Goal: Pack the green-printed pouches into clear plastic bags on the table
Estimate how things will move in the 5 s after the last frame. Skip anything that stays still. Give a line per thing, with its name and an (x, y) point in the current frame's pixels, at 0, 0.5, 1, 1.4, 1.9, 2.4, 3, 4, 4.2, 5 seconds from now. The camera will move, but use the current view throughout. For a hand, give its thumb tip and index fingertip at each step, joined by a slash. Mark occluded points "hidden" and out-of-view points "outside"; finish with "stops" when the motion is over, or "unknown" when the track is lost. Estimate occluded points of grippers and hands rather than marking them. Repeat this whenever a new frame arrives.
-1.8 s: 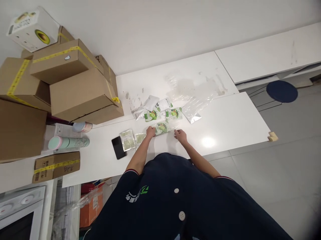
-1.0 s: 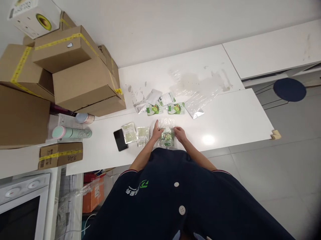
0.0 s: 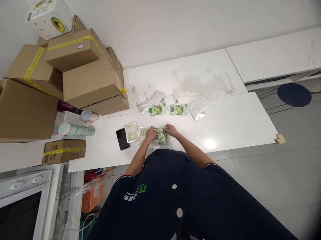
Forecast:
green pouch in clear plastic wrap: (160, 137) (157, 130) (158, 133) stops
green-printed pouch with white back: (178, 110) (178, 110) (178, 110) (178, 110) (178, 110) (178, 110) (178, 109) (181, 129) (177, 131) (180, 133)
clear plastic bag: (203, 102) (203, 102) (205, 103) (204, 102) (210, 106) (165, 121) (151, 124) (182, 127) (181, 125) (179, 124)
left hand: (157, 131)/(156, 129) (165, 137)/(164, 130) (164, 137)/(164, 130) (165, 137)/(164, 130) (174, 122)/(175, 123) (158, 124)/(158, 124) (148, 126)/(147, 125) (184, 139)/(184, 142) (178, 147)/(178, 147) (171, 138)/(175, 136)
right hand: (164, 129)/(164, 129) (174, 118)/(173, 118) (202, 110)/(202, 108) (205, 112)/(203, 110) (220, 118)/(219, 118) (187, 128)/(186, 130) (183, 113)/(180, 109) (189, 126)/(184, 126) (184, 128)/(180, 128) (185, 129)/(182, 126)

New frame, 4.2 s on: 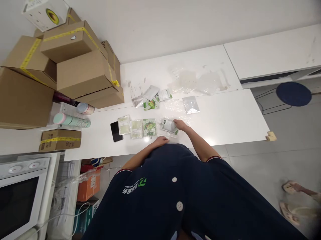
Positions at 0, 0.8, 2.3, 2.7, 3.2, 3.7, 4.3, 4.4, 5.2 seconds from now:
green-printed pouch with white back: (170, 126) (171, 127) (173, 129) (171, 121) (175, 128) (172, 129) (171, 132) (170, 132) (162, 126)
clear plastic bag: (173, 120) (171, 119) (174, 123) (172, 120) (175, 124) (173, 126) (171, 130) (170, 131) (162, 126)
left hand: (168, 140)/(168, 141) (162, 131)/(166, 130) (166, 130)/(169, 127) (167, 121)/(164, 115) (172, 131)/(166, 129) (173, 118)/(171, 119) (170, 128)/(168, 121) (170, 129)/(166, 125) (168, 131)/(167, 123)
right hand: (176, 123)/(172, 123) (175, 123)/(174, 121) (179, 130)/(177, 129) (180, 116)/(181, 114) (181, 123)/(182, 124) (178, 123)/(179, 124) (175, 127)/(175, 124) (175, 128)/(176, 126) (180, 108)/(180, 108)

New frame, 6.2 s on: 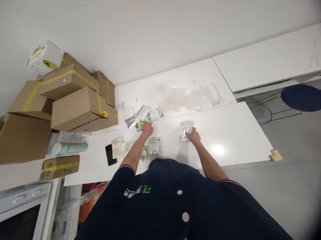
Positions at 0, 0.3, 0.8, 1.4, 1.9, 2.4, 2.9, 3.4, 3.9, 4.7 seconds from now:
silver foil pouch: (187, 130) (190, 131) (190, 131) (190, 131) (190, 131) (191, 131) (176, 137) (173, 143) (175, 149) (177, 136)
clear plastic bag: (199, 99) (199, 99) (197, 102) (174, 130) (174, 135) (175, 139) (178, 137) (178, 137) (179, 140) (178, 132)
left hand: (153, 128)/(152, 124) (155, 123)/(154, 116) (155, 137)/(156, 131) (173, 139)/(161, 125) (172, 153)/(174, 154) (168, 154)/(172, 149) (165, 152)/(169, 150) (171, 153)/(175, 150) (168, 154)/(167, 153) (170, 133)/(168, 129)
right hand: (187, 133)/(192, 130) (195, 116)/(198, 113) (201, 106)/(199, 105) (179, 133)/(184, 138) (190, 125)/(184, 129) (193, 137)/(194, 132) (185, 141)/(181, 138) (183, 148)/(177, 141) (182, 153)/(175, 148) (185, 134)/(185, 138)

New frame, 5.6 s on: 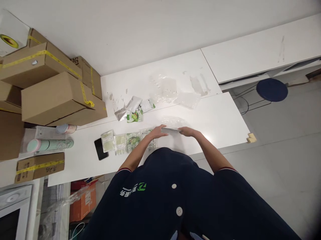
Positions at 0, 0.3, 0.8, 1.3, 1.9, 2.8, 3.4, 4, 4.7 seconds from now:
silver foil pouch: (171, 130) (171, 121) (172, 125) (170, 130) (168, 133) (160, 126) (155, 123) stops
clear plastic bag: (172, 125) (171, 120) (172, 125) (171, 128) (168, 130) (160, 126) (155, 123) stops
green avocado-print pouch: (134, 117) (134, 117) (134, 117) (134, 117) (134, 117) (134, 117) (134, 117) (128, 115) (149, 126)
clear plastic bag: (188, 100) (188, 100) (188, 100) (188, 100) (188, 100) (188, 100) (187, 107) (188, 115) (183, 119)
left hand: (167, 132)/(167, 127) (164, 121)/(163, 121) (164, 122)/(162, 120) (173, 128)/(172, 121) (169, 127)/(167, 126) (155, 120)/(154, 121) (144, 118)/(138, 116) (129, 118)/(131, 117) (144, 127)/(146, 128)
right hand: (180, 132)/(177, 132) (179, 120)/(181, 119) (180, 122)/(183, 125) (176, 123)/(178, 124) (174, 125)/(172, 121) (173, 116)/(174, 115) (192, 105)/(192, 105) (196, 114)/(192, 119) (182, 130)/(186, 128)

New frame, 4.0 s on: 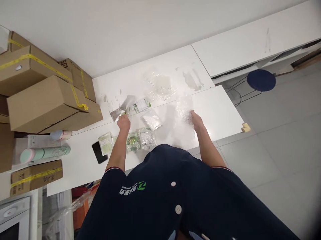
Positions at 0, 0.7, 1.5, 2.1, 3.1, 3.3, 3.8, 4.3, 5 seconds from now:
green avocado-print pouch: (123, 115) (146, 125) (151, 115) (173, 123) (172, 130) (171, 129) (174, 129) (171, 133) (171, 128)
clear plastic bag: (184, 110) (179, 115) (203, 92) (181, 124) (177, 124) (177, 124) (176, 122) (173, 123) (169, 118)
left hand: (125, 118)/(127, 118) (141, 126)/(143, 126) (145, 125)/(147, 120) (168, 132)/(171, 129) (164, 144)/(163, 142) (165, 140)/(166, 138) (167, 134)/(170, 130) (160, 118)/(161, 112) (166, 139)/(167, 130)
right hand: (192, 108)/(188, 114) (179, 126)/(183, 123) (200, 104)/(200, 100) (175, 133)/(172, 136) (176, 127)/(173, 124) (175, 128)/(173, 125) (177, 139)/(171, 128) (178, 133)/(173, 133) (170, 125)/(169, 121)

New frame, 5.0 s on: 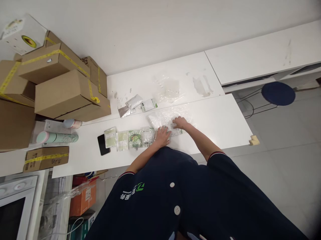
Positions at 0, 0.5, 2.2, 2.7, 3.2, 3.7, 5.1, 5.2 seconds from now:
green avocado-print pouch: (174, 131) (175, 131) (173, 140) (172, 140) (171, 132) stops
clear plastic bag: (174, 121) (175, 121) (177, 135) (172, 139) (171, 132) stops
white and green printed pouch: (149, 105) (149, 105) (149, 105) (149, 105) (149, 105) (149, 105) (138, 104) hidden
clear plastic bag: (170, 89) (170, 89) (170, 89) (170, 89) (170, 89) (170, 89) (185, 105) (185, 105)
left hand: (168, 140)/(170, 131) (168, 134)/(172, 127) (176, 135)/(177, 132) (175, 133)/(175, 133) (170, 133)/(169, 126) (161, 121)/(161, 122) (137, 106)/(139, 108) unknown
right hand: (174, 127)/(173, 124) (176, 131)/(175, 123) (186, 126)/(185, 128) (177, 132)/(176, 133) (173, 128)/(175, 127) (173, 126)/(175, 123) (194, 109)/(194, 110) (192, 111)/(193, 113)

